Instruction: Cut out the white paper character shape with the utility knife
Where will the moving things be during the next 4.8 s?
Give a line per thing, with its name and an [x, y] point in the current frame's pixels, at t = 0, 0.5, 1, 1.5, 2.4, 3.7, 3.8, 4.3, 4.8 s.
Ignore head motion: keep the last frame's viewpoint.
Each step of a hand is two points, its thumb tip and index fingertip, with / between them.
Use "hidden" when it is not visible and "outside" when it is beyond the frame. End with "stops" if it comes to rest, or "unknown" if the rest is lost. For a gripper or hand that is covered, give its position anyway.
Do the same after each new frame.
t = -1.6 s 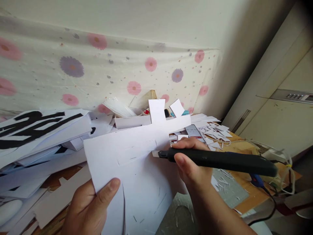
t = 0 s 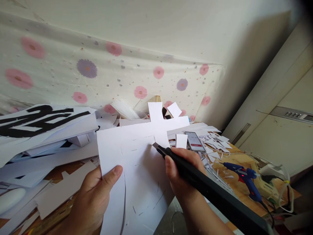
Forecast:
white paper character cutout: [142, 160] [138, 159] [137, 159] [138, 158] [135, 156] [126, 150] [124, 149] [121, 149] [119, 148]
black utility knife: [208, 187] [193, 197] [192, 201] [192, 207] [192, 220] [191, 225] [190, 224] [185, 223] [180, 229]
left hand: [124, 167]/[121, 160] [119, 166]/[121, 157] [121, 165]/[122, 156] [123, 163]/[121, 156] [120, 160]/[118, 156] [105, 158]/[102, 149] [104, 158]/[100, 150] [102, 159]/[97, 151] [100, 159]/[96, 151]
right hand: [170, 155]/[172, 153] [162, 162]/[170, 155] [163, 166]/[168, 159] [163, 173]/[168, 168] [166, 184]/[169, 181] [163, 190]/[168, 184] [161, 189]/[166, 184] [157, 191]/[165, 184] [153, 194]/[162, 185]

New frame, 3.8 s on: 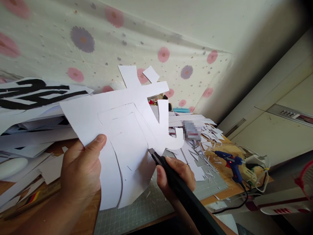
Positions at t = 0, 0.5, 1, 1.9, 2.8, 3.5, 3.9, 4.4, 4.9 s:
white paper character cutout: [125, 129] [122, 127] [120, 127] [111, 122] hidden [134, 139] [132, 140] stops
black utility knife: [183, 192] [179, 191] [174, 195] [169, 198] [157, 203] [174, 191] [164, 190] [159, 192] [163, 197]
left hand: [105, 134]/[100, 127] [103, 134]/[97, 127] [102, 134]/[96, 127] [93, 137]/[84, 129] unknown
right hand: [159, 165]/[165, 160] [156, 166]/[164, 161] [151, 169]/[160, 162] [145, 171]/[153, 167] [137, 180]/[145, 176] [143, 174]/[143, 164] [136, 176]/[137, 165] [137, 176]/[135, 167] [140, 182]/[134, 175]

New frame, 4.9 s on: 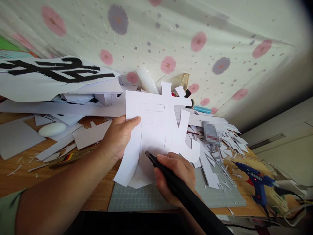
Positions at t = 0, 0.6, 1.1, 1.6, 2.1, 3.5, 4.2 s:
white paper character cutout: [154, 127] [155, 129] [151, 127] [157, 134] [162, 136] stops
black utility knife: [185, 193] [197, 193] [194, 178] [196, 167] [201, 171] hidden [209, 161]
left hand: [144, 116]/[144, 115] [144, 116]/[145, 115] [145, 112]/[143, 112] [154, 118]/[151, 118] [154, 123]/[153, 123] [156, 125]/[155, 123] [156, 125]/[153, 125]
right hand: [159, 171]/[156, 162] [163, 172]/[162, 164] [169, 170]/[173, 151] [175, 157]/[172, 141] [164, 163]/[168, 159] unknown

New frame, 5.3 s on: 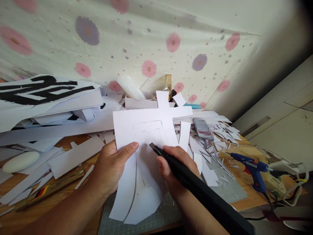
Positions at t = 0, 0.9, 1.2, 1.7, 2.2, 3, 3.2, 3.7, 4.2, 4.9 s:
white paper character cutout: [148, 148] [147, 147] [145, 146] [145, 145] [145, 145] [146, 160] [146, 160] [144, 159] stops
black utility knife: [197, 187] [190, 194] [190, 198] [190, 202] [208, 179] [196, 155] [192, 153] [189, 150] [188, 149] [194, 148]
left hand: [141, 139]/[138, 135] [138, 139]/[136, 137] [137, 139]/[134, 134] [135, 137]/[132, 133] [136, 137]/[135, 134] [135, 138]/[139, 140] [135, 138]/[138, 141] [133, 136]/[137, 138] stops
right hand: [159, 158]/[162, 150] [158, 162]/[160, 155] [158, 164]/[160, 159] [158, 171]/[157, 166] [173, 161]/[174, 150] [146, 163]/[148, 151] [145, 163]/[146, 150] [143, 160]/[145, 149] [144, 158]/[145, 149] [152, 155]/[153, 150]

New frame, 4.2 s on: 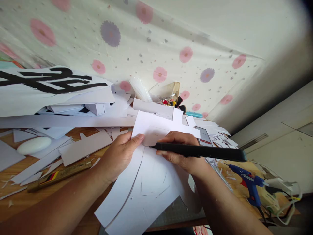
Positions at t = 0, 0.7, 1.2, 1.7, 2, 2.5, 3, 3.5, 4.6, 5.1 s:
white paper character cutout: [154, 156] [155, 155] [156, 157] [156, 157] [156, 157] [154, 147] [155, 146] [155, 146] [155, 144] [152, 143]
black utility knife: [199, 151] [204, 151] [208, 153] [211, 154] [212, 155] [235, 165] [213, 177] [211, 178] [197, 185] [186, 188]
left hand: [147, 132]/[148, 137] [147, 132]/[147, 136] [148, 134]/[149, 134] [149, 136]/[150, 134] [149, 136]/[150, 133] [144, 128]/[145, 128] [148, 137]/[144, 128] [148, 136]/[144, 127] [148, 133]/[143, 129] [144, 135]/[141, 128]
right hand: [156, 154]/[157, 147] [163, 153]/[164, 149] [170, 155]/[170, 152] [173, 155]/[172, 155] [172, 155]/[174, 156] [182, 148]/[182, 141] [168, 152]/[169, 143] [168, 151]/[167, 145] [165, 156]/[167, 148] [162, 159]/[165, 151]

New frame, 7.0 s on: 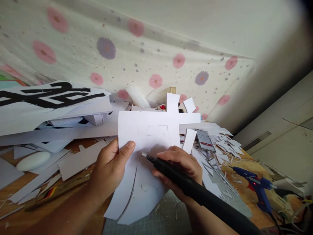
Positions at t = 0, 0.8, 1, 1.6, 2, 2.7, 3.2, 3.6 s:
white paper character cutout: [150, 149] [151, 151] [151, 151] [152, 152] [153, 151] [141, 142] [166, 164] [174, 181]
black utility knife: [196, 192] [203, 193] [205, 192] [210, 185] [210, 183] [250, 175] [241, 204] [230, 193]
left hand: [136, 140]/[137, 140] [136, 149]/[129, 163] [137, 151]/[132, 162] [139, 151]/[131, 166] [137, 151]/[130, 165] [122, 132]/[123, 130] [152, 158]/[147, 153] [151, 189]/[138, 205]
right hand: [155, 172]/[158, 158] [159, 180]/[152, 165] [163, 174]/[154, 165] [169, 168]/[163, 162] [168, 170]/[165, 161] [209, 153]/[215, 142] [219, 198]/[212, 189] [206, 184]/[203, 179]

